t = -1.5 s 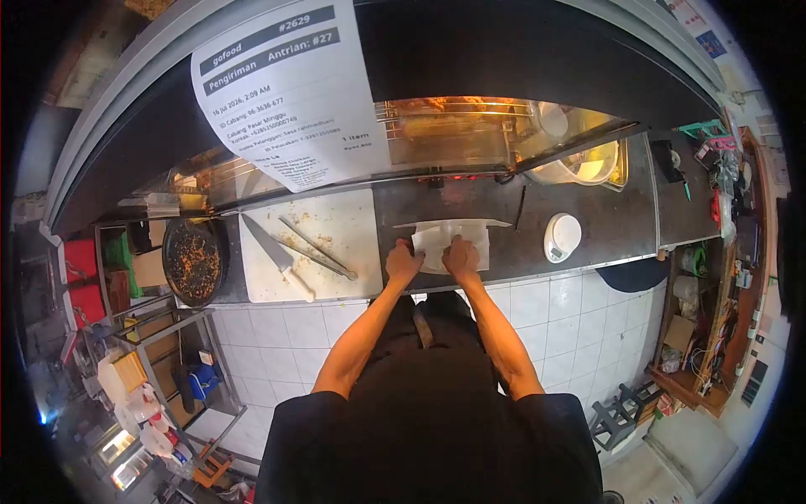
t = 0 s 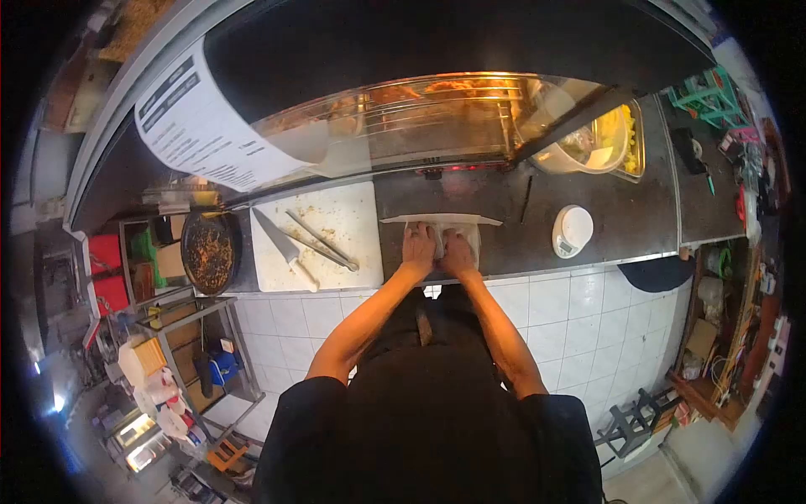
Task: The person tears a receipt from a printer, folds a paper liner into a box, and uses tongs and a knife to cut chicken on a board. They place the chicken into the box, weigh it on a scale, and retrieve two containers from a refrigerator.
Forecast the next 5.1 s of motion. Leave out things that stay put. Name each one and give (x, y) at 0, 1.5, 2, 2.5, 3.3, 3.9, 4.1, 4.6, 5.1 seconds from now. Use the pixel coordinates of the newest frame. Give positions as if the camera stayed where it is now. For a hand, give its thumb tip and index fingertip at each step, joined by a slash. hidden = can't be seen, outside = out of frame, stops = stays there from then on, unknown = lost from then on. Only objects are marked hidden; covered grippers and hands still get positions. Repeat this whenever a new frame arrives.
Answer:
metal tongs: (322, 243) (322, 243) (322, 243) (322, 243) (322, 243) (353, 269) (390, 297) (555, 270) (546, 244)
sliding glass warmer door: (435, 126) (435, 126) (435, 126) (435, 126) (435, 126) (435, 126) (430, 110) (347, 118) (255, 160)
left hand: (431, 257)/(429, 230) (439, 257)/(439, 224) (440, 261)/(444, 229) (439, 260)/(442, 228) (343, 286)/(336, 281) (387, 266)/(398, 246) (429, 180)/(456, 152) (314, 191)/(308, 157) (259, 211)/(231, 185)
right hand: (445, 257)/(450, 234) (463, 240)/(459, 230) (456, 240)/(451, 226) (467, 249)/(461, 228) (351, 268)/(348, 251) (361, 297)/(372, 291) (405, 334)/(409, 332) (544, 331)/(562, 319) (549, 317)/(573, 295)

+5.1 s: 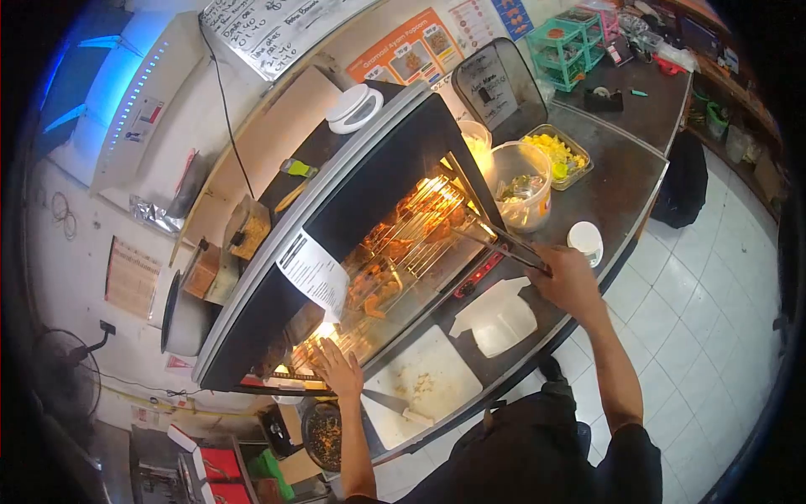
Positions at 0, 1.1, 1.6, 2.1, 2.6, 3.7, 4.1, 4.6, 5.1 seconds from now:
metal tongs: (506, 244) (449, 386) (417, 442) (419, 464) (430, 407) (431, 423) stops
white-handled chef's knife: (395, 406) (395, 406) (395, 406) (393, 403) (436, 375) (417, 390) stops
piece of cooked chicken: (441, 229) (411, 384) (401, 391) (401, 391) (405, 388) (408, 402) stops
sliding glass warmer door: (343, 330) (353, 332) (353, 345) stops
left hand: (355, 353)/(330, 340) (354, 361)/(326, 351) (435, 441)/(451, 441) (417, 471)/(425, 472) (427, 424)/(428, 422) (428, 444)/(420, 436) (433, 448)/(424, 437) (431, 444)/(423, 435) (432, 448)/(426, 444)
right hand: (533, 270)/(536, 248) (463, 395)/(475, 400) (428, 448)/(439, 447) (413, 411)/(407, 401) (461, 385)/(459, 377) (438, 394)/(445, 388) stops

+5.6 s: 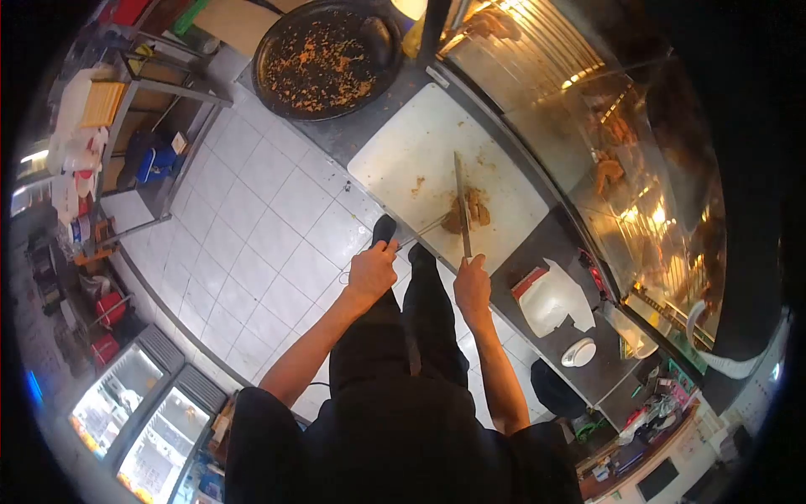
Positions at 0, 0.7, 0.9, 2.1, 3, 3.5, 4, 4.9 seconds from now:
metal tongs: (418, 234) (418, 233) (414, 239) (407, 218) (434, 235) (423, 219) (427, 230) (433, 234)
white-handled chef's knife: (462, 212) (467, 206) (460, 219) (503, 270) (502, 255) (502, 272) (494, 290) (471, 260)
left hand: (394, 261)/(397, 244) (395, 261)/(395, 243) (393, 266)/(392, 248) (390, 244)/(386, 233) (422, 269)/(415, 248) (412, 255)/(405, 235) (413, 267)/(406, 242) (424, 264)/(424, 240)
right hand: (465, 262)/(478, 264) (475, 249)/(488, 252) (470, 264)/(481, 267) (504, 307)/(507, 311) (500, 296)/(505, 297) (498, 311)/(501, 308) (506, 320)/(501, 334) (478, 282)/(470, 292)

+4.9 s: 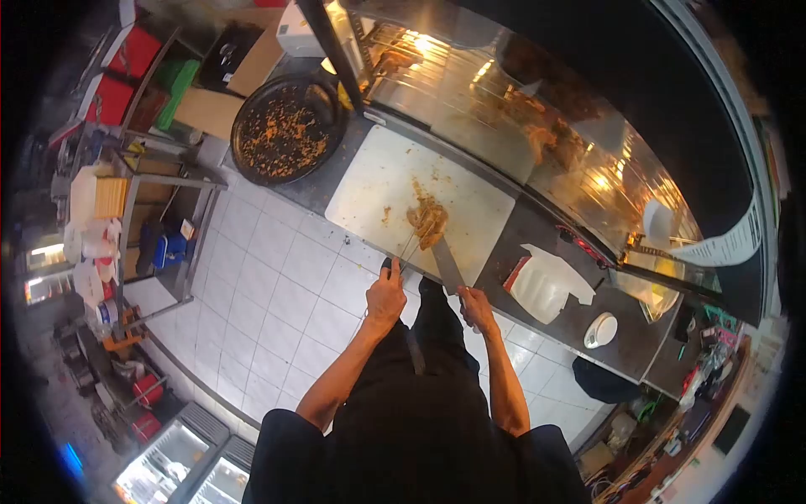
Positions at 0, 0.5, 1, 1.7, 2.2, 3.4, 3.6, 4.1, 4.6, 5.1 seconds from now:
metal tongs: (405, 252) (483, 277) (568, 329) (572, 320) (529, 320) (501, 283) (464, 254) (511, 266) (565, 318) (394, 240)
white-handled chef's knife: (447, 266) (478, 292) (550, 345) (581, 361) (578, 353) (542, 312) (514, 301) (542, 324) (562, 361) (450, 238)
piece of cooked chicken: (428, 220) (483, 240) (568, 305) (557, 297) stops
left hand: (405, 281)/(399, 259) (436, 293)/(441, 270) (513, 330)/(526, 312) (508, 328)/(517, 308) (468, 326)/(479, 309) (455, 298)/(449, 276) (428, 271)/(420, 256) (444, 277)/(452, 260) (514, 312)/(519, 294) (379, 256)/(367, 247)
right hand: (464, 286)/(461, 299) (485, 322)/(474, 332) (539, 373)/(529, 383) (572, 393)/(569, 402) (573, 389)/(568, 397) (553, 352)/(553, 359) (532, 339)/(533, 345) (543, 366)/(537, 373) (550, 395)/(541, 405) (476, 276)/(478, 278)

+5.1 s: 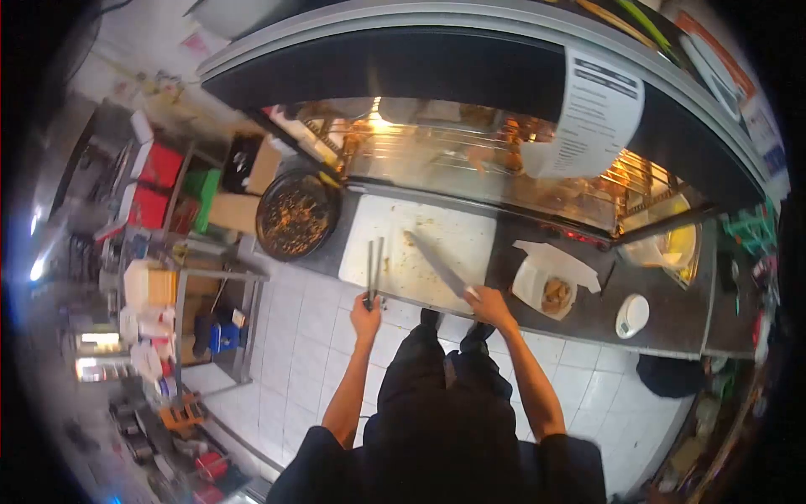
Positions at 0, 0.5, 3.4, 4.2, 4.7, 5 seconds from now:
metal tongs: (373, 273) (361, 245) (362, 262) stops
white-handled chef's knife: (442, 270) (413, 240) stops
sliding glass warmer door: (422, 151) (422, 151) (422, 151) (407, 143) (461, 148) (526, 174)
left hand: (382, 297)/(372, 293) (372, 269)/(355, 259) (433, 310)/(428, 285) (337, 153)/(325, 145) (413, 171)/(390, 145) (474, 197)/(446, 154)
right hand: (469, 295)/(476, 298) (545, 327)/(555, 323) (421, 305)/(416, 289) (485, 381)/(509, 373) (505, 353)/(527, 343) (467, 282)/(477, 260)

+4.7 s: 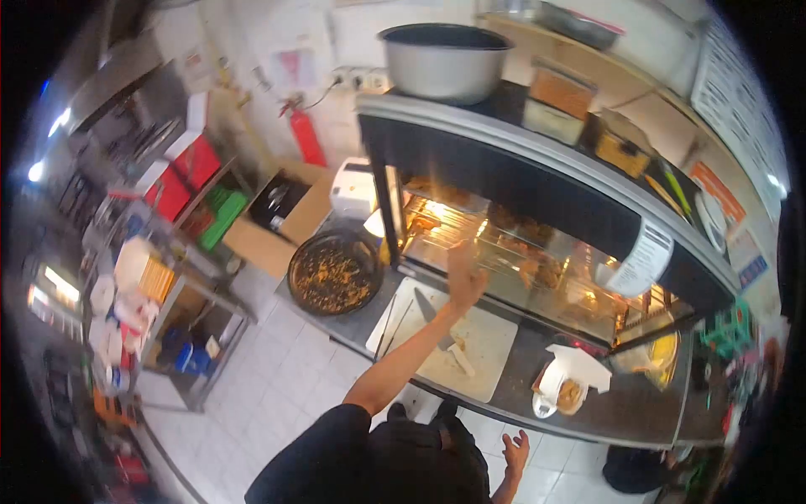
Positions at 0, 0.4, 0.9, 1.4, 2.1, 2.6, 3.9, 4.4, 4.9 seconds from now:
sliding glass warmer door: (516, 258) (567, 288) (558, 288) stops
clear plastic glove: hidden hidden hidden hidden (393, 177) (383, 168) (358, 275) (414, 295) hidden
left hand: (483, 268)/(474, 241) (528, 300)/(520, 262) (444, 321)/(461, 298) (225, 318)/(230, 316) (262, 300)/(267, 294) (276, 301)/(282, 297) (395, 296)/(396, 288) (435, 349)/(439, 341) (401, 335)/(404, 319)
right hand: (506, 438)/(524, 432) (491, 371)/(501, 354) (383, 327)/(389, 321) (388, 171)/(396, 175) (401, 151)/(408, 154) (397, 146)/(402, 142) (399, 315)/(392, 304) (455, 291)/(421, 277) (437, 210)/(446, 193)

